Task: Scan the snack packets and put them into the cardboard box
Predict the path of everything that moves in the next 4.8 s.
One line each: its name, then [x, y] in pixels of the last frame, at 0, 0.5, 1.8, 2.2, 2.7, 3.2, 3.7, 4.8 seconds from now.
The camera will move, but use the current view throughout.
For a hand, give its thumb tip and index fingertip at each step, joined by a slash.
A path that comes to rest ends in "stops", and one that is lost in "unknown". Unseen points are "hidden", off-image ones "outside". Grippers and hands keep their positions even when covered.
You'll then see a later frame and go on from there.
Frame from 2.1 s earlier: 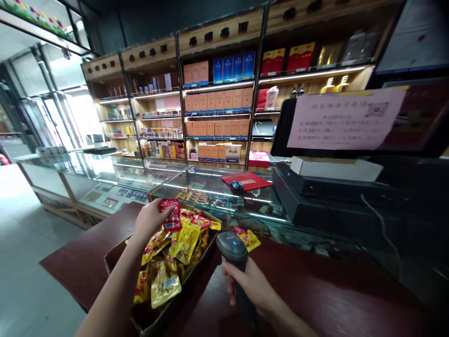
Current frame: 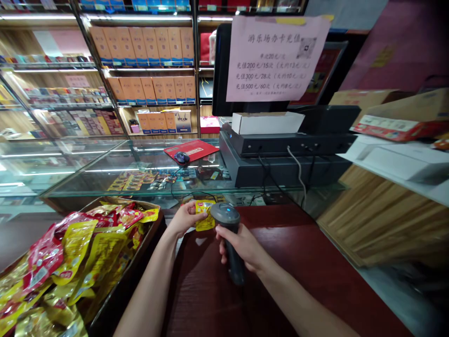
black barcode scanner: [229, 233] [227, 237] [203, 264] [181, 267] [217, 238] [223, 231] [221, 232] [218, 235]
yellow snack packet: [204, 214] [206, 219] [74, 209] [78, 251] stops
red snack packet: [179, 218] [179, 218] [179, 218] [179, 218] [186, 213] [192, 215] [198, 217] [199, 221]
left hand: [209, 215]/[207, 207] [213, 219]/[209, 211] [81, 219]/[82, 212] [64, 226]/[62, 217] [184, 221]/[180, 215] [193, 220]/[188, 214] [200, 215]/[200, 210] [201, 219]/[200, 214]
right hand: [215, 227]/[218, 238] [212, 230]/[217, 238] [180, 263]/[189, 270] [158, 271]/[170, 275] [200, 233]/[204, 243] [208, 225]/[211, 236] [207, 226]/[210, 236] [204, 229]/[210, 240]

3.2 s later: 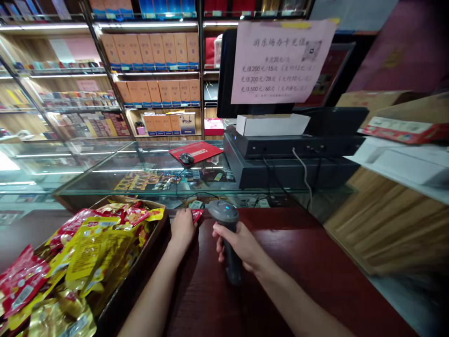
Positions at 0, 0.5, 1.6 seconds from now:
red snack packet: [196, 216] [202, 218] [203, 222]
left hand: [196, 220]/[192, 215] [204, 216]/[204, 211] [205, 219]/[204, 214]

